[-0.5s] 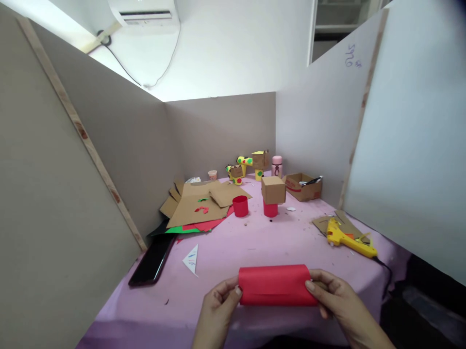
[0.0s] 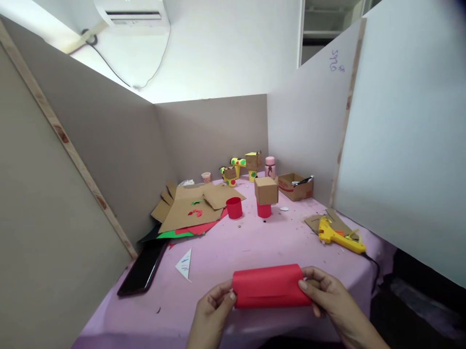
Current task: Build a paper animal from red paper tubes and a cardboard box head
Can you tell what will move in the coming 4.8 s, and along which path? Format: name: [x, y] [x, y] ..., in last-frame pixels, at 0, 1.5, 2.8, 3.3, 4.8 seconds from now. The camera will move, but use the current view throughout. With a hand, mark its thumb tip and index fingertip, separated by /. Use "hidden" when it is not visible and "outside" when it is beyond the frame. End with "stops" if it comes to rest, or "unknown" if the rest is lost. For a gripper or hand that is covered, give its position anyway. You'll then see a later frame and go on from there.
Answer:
left hand: [239, 290]/[242, 279] [241, 297]/[241, 286] [240, 303]/[241, 290] [241, 303]/[242, 289] unknown

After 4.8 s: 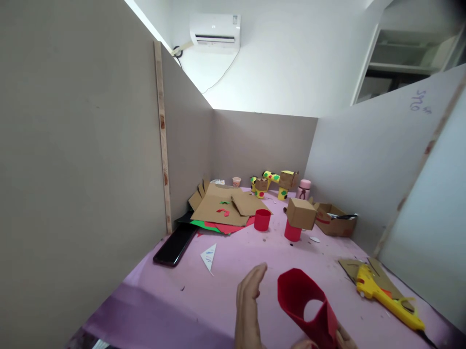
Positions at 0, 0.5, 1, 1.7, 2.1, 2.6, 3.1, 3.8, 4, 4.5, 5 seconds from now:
red paper sheet: hidden hidden [286, 292] [290, 299] [294, 311] [297, 297] [301, 288] [294, 295] [291, 314] [284, 311] [282, 312]

